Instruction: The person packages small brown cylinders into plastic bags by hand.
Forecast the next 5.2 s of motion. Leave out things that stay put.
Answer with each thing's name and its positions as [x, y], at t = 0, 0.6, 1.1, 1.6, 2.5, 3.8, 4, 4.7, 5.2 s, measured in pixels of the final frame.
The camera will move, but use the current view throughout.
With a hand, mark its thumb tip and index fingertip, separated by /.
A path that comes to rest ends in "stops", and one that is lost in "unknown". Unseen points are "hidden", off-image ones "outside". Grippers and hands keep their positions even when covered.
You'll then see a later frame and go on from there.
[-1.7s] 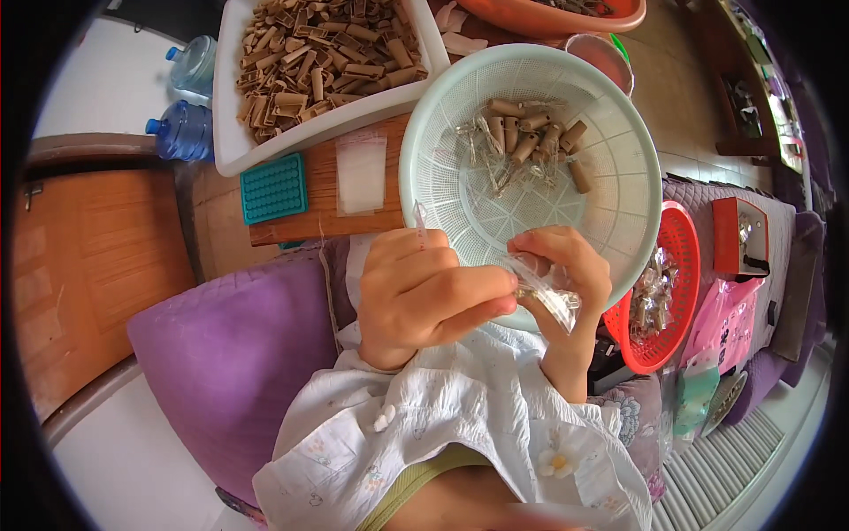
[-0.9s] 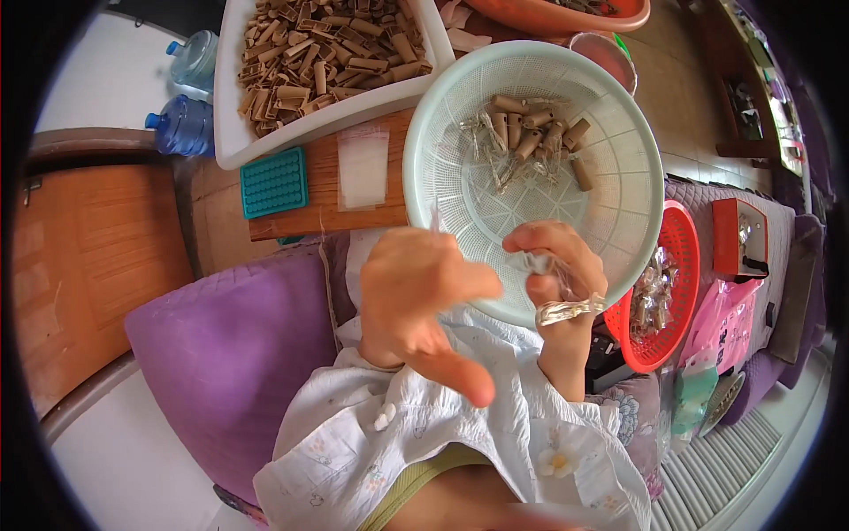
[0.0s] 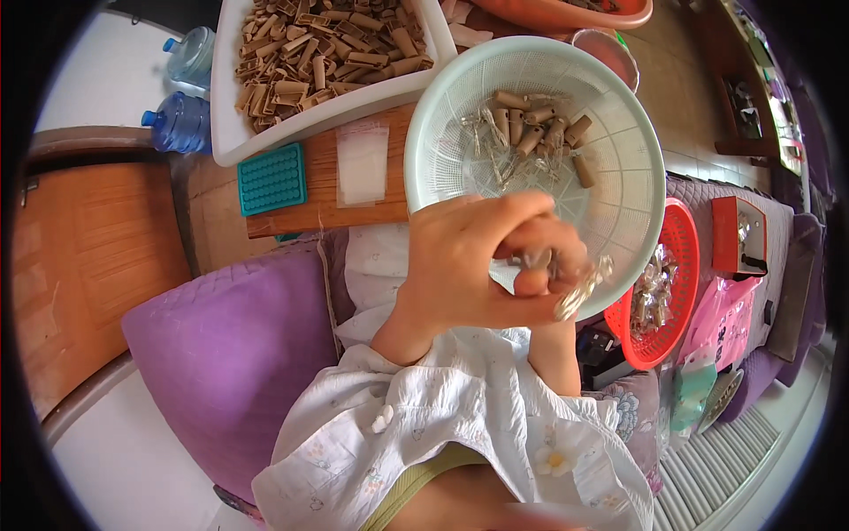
brown cylinder with metal pin tassel: [536, 259] [530, 220] [537, 215] [547, 228] [501, 251] [521, 255] [523, 254] [518, 243] [514, 235]
small clear plastic bag: [552, 268] [545, 227] [547, 222] [553, 229] [503, 232] [524, 247] [526, 246] [519, 231] [527, 233]
left hand: [574, 311]/[545, 211] [528, 254]/[500, 230] [534, 262]/[512, 226] [495, 214]/[471, 200] [508, 223]/[496, 194] [515, 210]/[531, 198] [514, 209]/[533, 199] [513, 200]/[509, 201] [409, 139]/[408, 131]
right hand: [517, 277]/[510, 243] [499, 234]/[531, 191] [501, 231]/[534, 191] [504, 233]/[537, 194] [518, 225]/[496, 205] [525, 233]/[528, 217] [524, 235]/[528, 218] [517, 236]/[515, 217] [560, 214]/[545, 191]

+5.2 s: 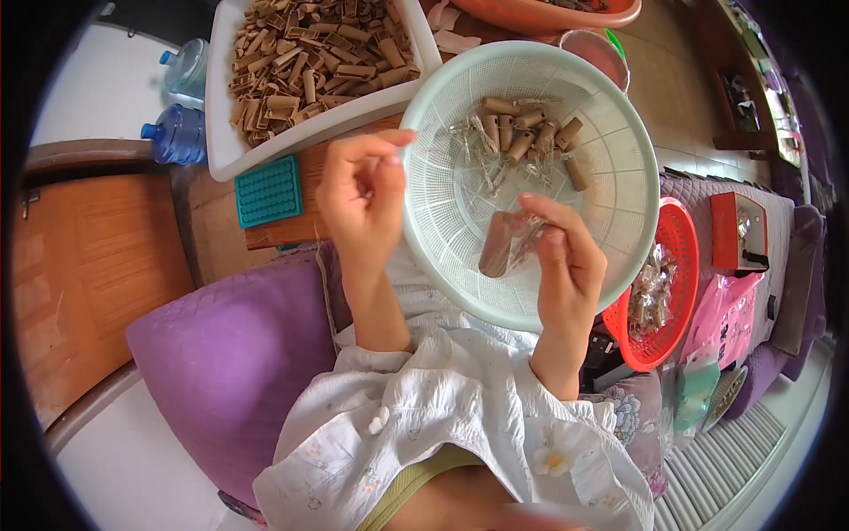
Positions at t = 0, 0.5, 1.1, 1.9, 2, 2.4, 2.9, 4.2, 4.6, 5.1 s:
brown cylinder with metal pin tassel: [497, 244] [509, 273] [570, 280] hidden hidden hidden hidden hidden hidden hidden
small clear plastic bag: [511, 242] [522, 266] [572, 276] hidden hidden hidden hidden hidden hidden hidden
brown cylinder with metal pin tassel: [574, 175] [574, 175] [574, 175] [574, 175] [574, 175] [574, 175] [574, 154] [550, 249] [578, 209] [520, 198]
left hand: [391, 153]/[390, 146] [520, 210]/[508, 217] [514, 248]/[510, 205] [406, 162]/[397, 174] [374, 163]/[361, 185] [333, 168]/[337, 138] [304, 180]/[321, 187] [485, 322]/[512, 192] [537, 264]/[482, 162] [412, 154]/[416, 151]
right hand: [543, 221]/[527, 199] [564, 231]/[533, 207] [634, 239]/[601, 270] [721, 292]/[723, 273] [721, 287]/[724, 267] [589, 183]/[595, 164] [582, 165]/[580, 154] [527, 269]/[519, 228] [638, 187]/[615, 176] [593, 187]/[542, 190]

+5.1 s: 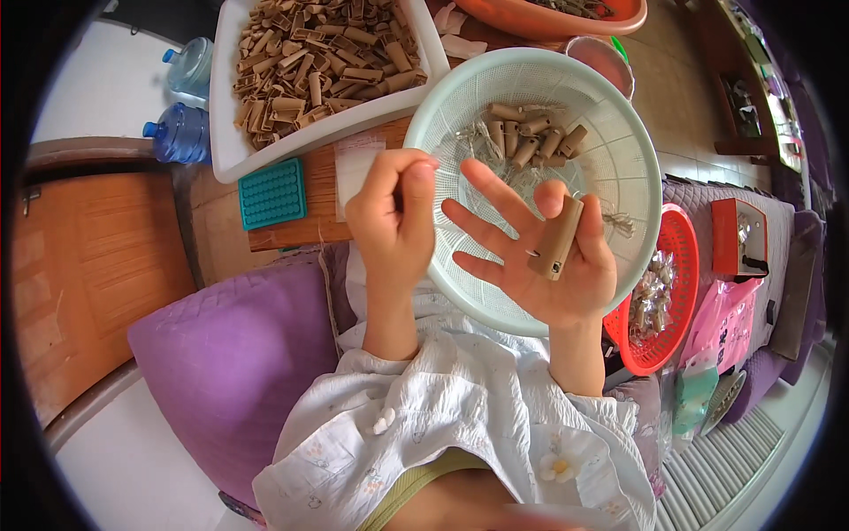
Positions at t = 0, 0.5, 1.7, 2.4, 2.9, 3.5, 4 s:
brown cylinder with metal pin tassel: [556, 238] [590, 240] [712, 184] [576, 246] [628, 217] [614, 256] [604, 223]
left hand: [424, 163]/[427, 160] [61, 126]/[66, 129] [607, 267]/[600, 231] [540, 270]/[531, 247] [149, 192]/[173, 201] [265, 34]/[258, 20] [360, 180]/[331, 169]
right hand: [601, 200]/[554, 204] [607, 185]/[577, 191] [634, 241]/[653, 210] [571, 263]/[567, 222] [611, 239]/[602, 198] [597, 261]/[574, 220] [607, 239]/[588, 206]

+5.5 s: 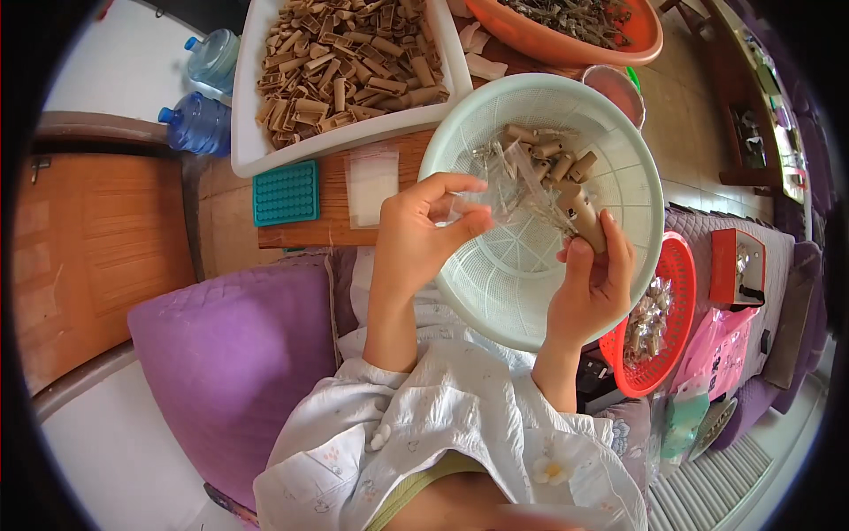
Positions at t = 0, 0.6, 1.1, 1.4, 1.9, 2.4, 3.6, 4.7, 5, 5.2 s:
brown cylinder with metal pin tassel: [582, 219] [560, 225] [575, 222] [554, 231] [535, 235] [538, 237] [508, 238] hidden hidden hidden
small clear plastic bag: [494, 190] [504, 219] [507, 227] [514, 231] [522, 234] [532, 236] [508, 249] [525, 288] [530, 286] [534, 284]
left hand: [489, 217]/[480, 187] [500, 246]/[494, 202] [502, 256]/[501, 205] [509, 260]/[514, 203] [515, 259]/[529, 211] [522, 247]/[529, 208] [527, 247]/[523, 225] [516, 251]/[538, 236] [513, 250]/[525, 246] [503, 245]/[509, 244]
right hand: [575, 239]/[598, 215] [559, 243]/[579, 214] [575, 246]/[592, 217] [556, 253]/[570, 226] [554, 247]/[551, 227] [571, 239]/[563, 227] [516, 248]/[528, 237] [529, 257]/[530, 223] [514, 274]/[516, 258] [510, 277]/[515, 258]

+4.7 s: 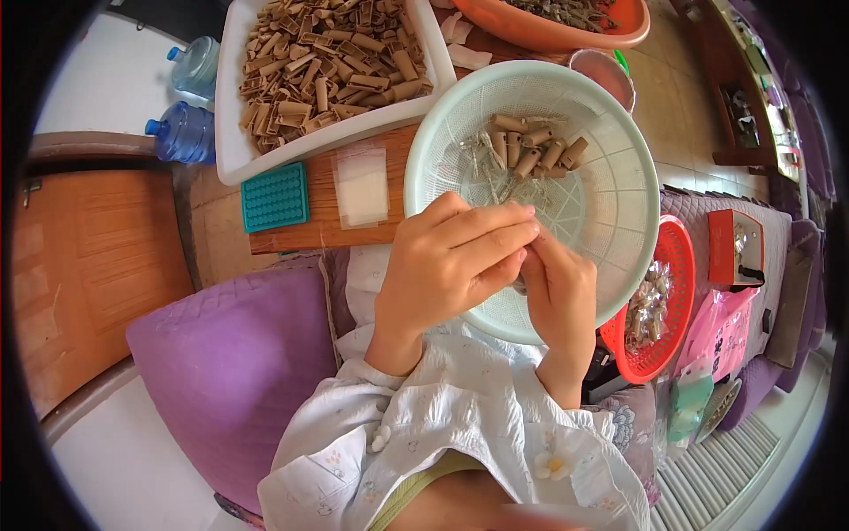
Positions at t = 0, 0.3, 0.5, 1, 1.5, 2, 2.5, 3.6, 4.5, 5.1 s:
brown cylinder with metal pin tassel: hidden hidden hidden [525, 272] [528, 277] [541, 298] [624, 266] hidden hidden hidden
small clear plastic bag: [520, 281] [525, 279] [528, 277] [537, 272] [540, 275] [550, 296] [629, 273] hidden hidden hidden
brown cylinder with metal pin tassel: [573, 151] [573, 151] [573, 151] [573, 151] [573, 151] [573, 151] [573, 151] [579, 158] [584, 207] [573, 274]
left hand: [509, 243]/[530, 228] [506, 243]/[517, 238] [495, 238]/[501, 237] [396, 181]/[424, 170] [527, 232]/[528, 229] [543, 267]/[537, 246] [486, 212]/[473, 214] [348, 184]/[332, 182] [340, 178]/[336, 168] [360, 198]/[355, 179]
right hand: [523, 249]/[522, 214] [508, 267]/[510, 250] [504, 270]/[507, 250] [570, 248]/[542, 224] [578, 250]/[552, 225] [617, 277]/[583, 299] [674, 268]/[649, 286] [580, 160]/[580, 145] [589, 211]/[576, 183] [574, 285]/[545, 257]

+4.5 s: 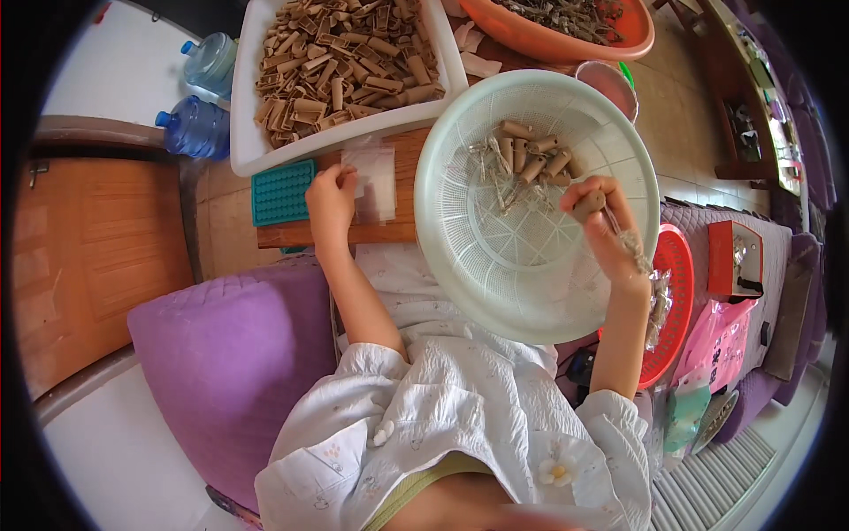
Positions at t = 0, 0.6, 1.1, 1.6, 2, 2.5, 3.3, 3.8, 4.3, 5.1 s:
brown cylinder with metal pin tassel: [588, 206] [578, 264] [555, 243] [584, 222] [642, 243] [531, 236] [589, 252] [536, 302] [524, 314] [572, 220]
small clear plastic bag: [367, 175] [372, 182] [487, 344] [532, 279] [494, 294] [512, 253] [494, 187] [523, 248] [504, 218] [476, 178]
left hand: [350, 177]/[347, 167] [369, 197]/[365, 178] [486, 322]/[522, 264] [530, 296]/[535, 273] [521, 303]/[518, 287] [505, 260]/[497, 247] [467, 206]/[473, 195] [540, 333]/[506, 274] [549, 334]/[479, 310] [474, 197]/[455, 160]
right hand: [591, 213]/[580, 188] [577, 281]/[549, 256] [516, 252]/[541, 227] [560, 238]/[594, 200] [651, 266]/[619, 209] [537, 265]/[527, 219] [604, 274]/[582, 226] [576, 304]/[518, 278] [543, 310]/[493, 307] [586, 239]/[574, 204]

